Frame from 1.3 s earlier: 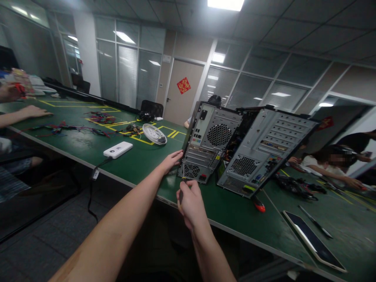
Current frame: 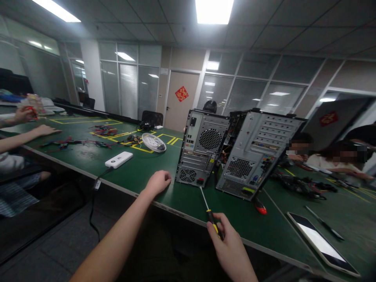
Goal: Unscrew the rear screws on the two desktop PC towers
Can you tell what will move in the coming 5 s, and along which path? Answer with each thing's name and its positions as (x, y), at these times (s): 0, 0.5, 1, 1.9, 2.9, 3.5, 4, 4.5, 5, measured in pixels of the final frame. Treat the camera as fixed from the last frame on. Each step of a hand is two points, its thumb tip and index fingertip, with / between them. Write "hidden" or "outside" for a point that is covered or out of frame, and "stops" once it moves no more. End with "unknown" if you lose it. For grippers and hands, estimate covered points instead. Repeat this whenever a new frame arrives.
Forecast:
black and yellow screwdriver: (209, 212) (212, 215) (211, 218) (209, 218) (213, 208) (209, 204) stops
left hand: (171, 180)/(171, 181) (184, 180)/(183, 181) (193, 185)/(194, 186) (195, 186)/(195, 189) (209, 179)/(208, 180) (210, 176)/(208, 177) stops
right hand: (207, 220)/(207, 220) (213, 226)/(210, 216) (213, 228)/(209, 218) (212, 227)/(207, 219) (210, 222)/(207, 209) (202, 224)/(203, 209) (204, 221)/(204, 206) stops

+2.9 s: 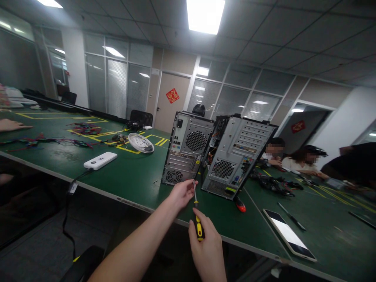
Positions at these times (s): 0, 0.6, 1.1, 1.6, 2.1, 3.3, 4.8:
left hand: (195, 180)/(193, 180) (195, 177)/(194, 178) (194, 177)/(195, 178) (194, 176)/(195, 178) (195, 176)/(195, 178) (196, 192)/(198, 187) (199, 194)/(198, 187)
right hand: (194, 222)/(191, 209) (186, 224)/(187, 209) (187, 221)/(189, 206) (188, 221)/(189, 205) (188, 220)/(190, 204) (189, 220)/(192, 204) (193, 222)/(190, 208)

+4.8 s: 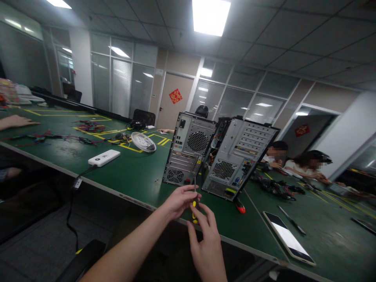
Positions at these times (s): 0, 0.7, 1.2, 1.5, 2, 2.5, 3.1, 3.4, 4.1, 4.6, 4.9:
black and yellow screwdriver: (195, 203) (196, 200) (196, 198) (195, 196) (194, 196) (194, 197) (194, 197) (196, 196) (193, 196) stops
left hand: (199, 193)/(198, 187) (177, 159)/(167, 147) (178, 165)/(168, 152) (179, 167)/(168, 156) (178, 167)/(169, 157) (179, 167)/(169, 157) (179, 167)/(169, 157) (178, 167)/(169, 157) (178, 167)/(168, 156) (192, 179)/(194, 178) (197, 179)/(196, 177)
right hand: (192, 220)/(190, 206) (192, 217)/(193, 207) (193, 213)/(191, 203) (193, 215)/(190, 204) (192, 215)/(188, 204) (191, 215)/(189, 206) (192, 215)/(189, 204) (195, 213)/(193, 204) (189, 216)/(186, 206) stops

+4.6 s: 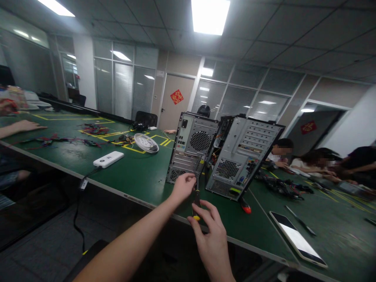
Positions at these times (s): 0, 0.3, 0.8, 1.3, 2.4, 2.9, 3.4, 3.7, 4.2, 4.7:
left hand: (195, 179)/(197, 178) (201, 180)/(200, 177) (202, 180)/(200, 177) (203, 180)/(200, 177) (202, 180)/(200, 176) (203, 180)/(200, 176) (201, 180)/(199, 177) stops

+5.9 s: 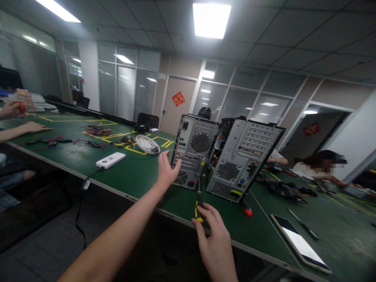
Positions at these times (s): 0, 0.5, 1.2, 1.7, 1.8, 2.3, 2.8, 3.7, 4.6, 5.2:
left hand: (179, 160)/(172, 153) (180, 165)/(173, 158) stops

